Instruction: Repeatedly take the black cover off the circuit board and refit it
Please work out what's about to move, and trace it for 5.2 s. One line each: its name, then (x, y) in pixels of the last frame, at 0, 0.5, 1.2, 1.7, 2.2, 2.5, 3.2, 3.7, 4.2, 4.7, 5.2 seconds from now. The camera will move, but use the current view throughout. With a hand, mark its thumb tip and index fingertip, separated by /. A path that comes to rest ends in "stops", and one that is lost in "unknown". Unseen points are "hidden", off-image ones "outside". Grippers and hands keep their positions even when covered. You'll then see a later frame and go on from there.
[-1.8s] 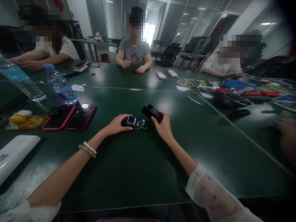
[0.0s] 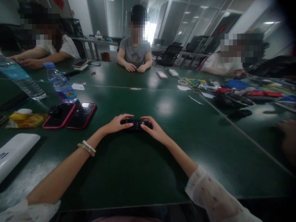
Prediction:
black plastic cover: (137, 125) (137, 126) (137, 126) (137, 126) (136, 125) (137, 125) (136, 124) (136, 124) (136, 124) (137, 123) (143, 116)
left hand: (132, 124)/(134, 116) (132, 122)/(134, 118) (132, 122)/(134, 118) (131, 121)/(134, 117) (131, 121)/(134, 118) (133, 128)/(134, 118) stops
right hand: (141, 125)/(141, 119) (141, 127)/(140, 121) (141, 128)/(140, 122) (140, 127)/(140, 122) (140, 127)/(140, 122) (140, 126)/(140, 121) (140, 126)/(139, 121) (139, 129)/(140, 121) (139, 129)/(140, 120) (138, 129)/(140, 119) (144, 122)/(148, 113)

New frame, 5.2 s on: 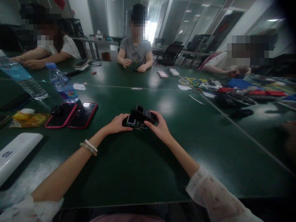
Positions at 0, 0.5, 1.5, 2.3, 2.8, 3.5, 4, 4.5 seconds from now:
black plastic cover: (144, 116) (151, 115) (141, 121) (138, 124) (137, 125) (137, 123) (138, 123) (157, 110)
left hand: (133, 129)/(133, 117) (133, 130)/(134, 118) (133, 129)/(131, 117) (133, 122)/(134, 117) (133, 123)/(135, 118) (134, 131)/(135, 118) stops
right hand: (145, 121)/(149, 112) (150, 120)/(154, 113) (142, 127)/(143, 115) (143, 125)/(142, 118) (141, 127)/(140, 121) (142, 123)/(141, 120) (140, 129)/(141, 119) (156, 115)/(163, 109)

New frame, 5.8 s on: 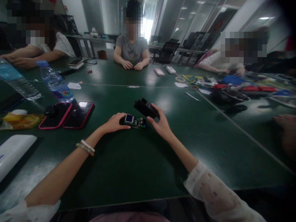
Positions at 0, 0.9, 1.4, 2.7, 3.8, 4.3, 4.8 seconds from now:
black plastic cover: (147, 109) (136, 122) (136, 122) (135, 124) (135, 120) (145, 112) (149, 113)
left hand: (131, 127)/(131, 117) (129, 118)/(131, 114) (130, 123)/(132, 115) (130, 119)/(132, 115) (131, 129)/(131, 113) stops
right hand: (148, 117)/(151, 104) (141, 130)/(139, 117) (141, 124)/(139, 117) (138, 127)/(138, 121) (140, 121)/(139, 117) (145, 116)/(149, 109) (148, 117)/(153, 110)

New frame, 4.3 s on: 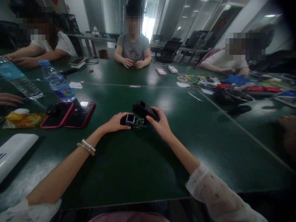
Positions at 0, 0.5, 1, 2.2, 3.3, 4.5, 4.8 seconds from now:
black plastic cover: (146, 112) (150, 113) (150, 114) (137, 122) (137, 124) (137, 121) (138, 120)
left hand: (131, 128)/(132, 114) (131, 128)/(133, 115) (131, 128)/(133, 115) (130, 117)/(132, 114) (131, 118)/(134, 116) (131, 119)/(133, 114) (132, 127)/(132, 112)
right hand: (146, 116)/(150, 109) (149, 117)/(154, 110) (150, 118)/(154, 108) (141, 130)/(140, 117) (141, 125)/(140, 120) (140, 123)/(140, 119) (140, 122)/(141, 118)

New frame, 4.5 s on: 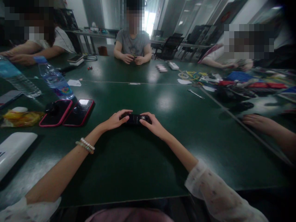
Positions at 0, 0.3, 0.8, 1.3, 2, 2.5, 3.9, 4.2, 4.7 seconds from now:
black plastic cover: (137, 119) (138, 118) (147, 109) (148, 112) (148, 112) (147, 109) (136, 123) stops
left hand: (130, 117)/(133, 112) (132, 125)/(132, 110) (131, 126)/(132, 112) (131, 126)/(132, 113) (131, 126)/(132, 113) (130, 125)/(131, 113) (131, 122)/(133, 115) (131, 123)/(133, 115) (131, 120)/(134, 116)
right hand: (140, 120)/(140, 117) (140, 120)/(140, 115) (146, 115)/(150, 107) (147, 115)/(151, 109) (148, 116)/(151, 108) (147, 116)/(151, 105) (140, 124)/(138, 119) stops

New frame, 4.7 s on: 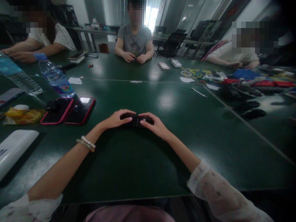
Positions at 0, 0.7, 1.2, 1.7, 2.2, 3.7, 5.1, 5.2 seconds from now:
black plastic cover: (137, 121) (138, 118) (154, 106) (149, 111) (150, 110) (137, 120) (139, 117) (139, 117)
left hand: (133, 119)/(135, 114) (132, 125)/(134, 110) (131, 124)/(133, 110) (132, 124)/(134, 111) (132, 124)/(134, 110) (132, 118)/(135, 113) (132, 126)/(134, 109) (132, 126)/(134, 109)
right hand: (141, 122)/(139, 116) (139, 124)/(142, 113) (152, 111)/(160, 104) (152, 112)/(156, 104) (150, 114)/(154, 108) (142, 120)/(142, 114) (143, 117)/(144, 114) (140, 123)/(144, 114)

